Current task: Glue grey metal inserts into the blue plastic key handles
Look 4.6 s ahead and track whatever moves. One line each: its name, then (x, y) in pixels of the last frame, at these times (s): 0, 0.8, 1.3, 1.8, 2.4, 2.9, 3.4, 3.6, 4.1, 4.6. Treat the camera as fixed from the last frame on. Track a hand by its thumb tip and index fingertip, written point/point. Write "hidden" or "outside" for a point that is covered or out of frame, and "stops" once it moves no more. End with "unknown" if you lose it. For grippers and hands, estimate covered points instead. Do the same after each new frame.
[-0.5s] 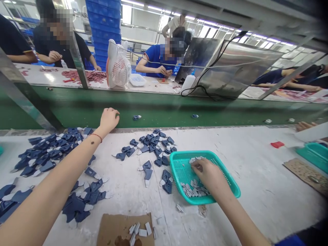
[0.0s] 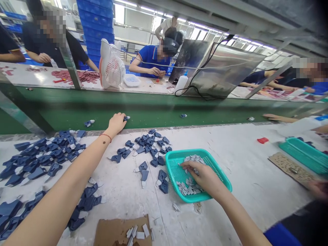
blue plastic key handle with grey tip: (126, 118) (118, 141) (112, 200) outside outside outside outside outside outside outside
left hand: (129, 121)/(127, 117) (125, 145)/(125, 141) (117, 196)/(120, 187) outside/(97, 243) outside outside outside outside outside outside
right hand: (188, 168)/(180, 167) (185, 172)/(181, 170) (184, 172)/(183, 173) outside outside outside outside outside outside outside/(111, 240)

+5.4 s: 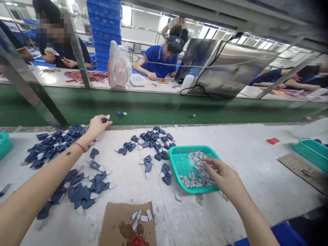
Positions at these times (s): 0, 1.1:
blue plastic key handle with grey tip: (106, 120) (96, 119)
left hand: (113, 122)/(110, 121) (124, 115)/(124, 112)
right hand: (203, 163)/(199, 162) (190, 166)/(187, 169)

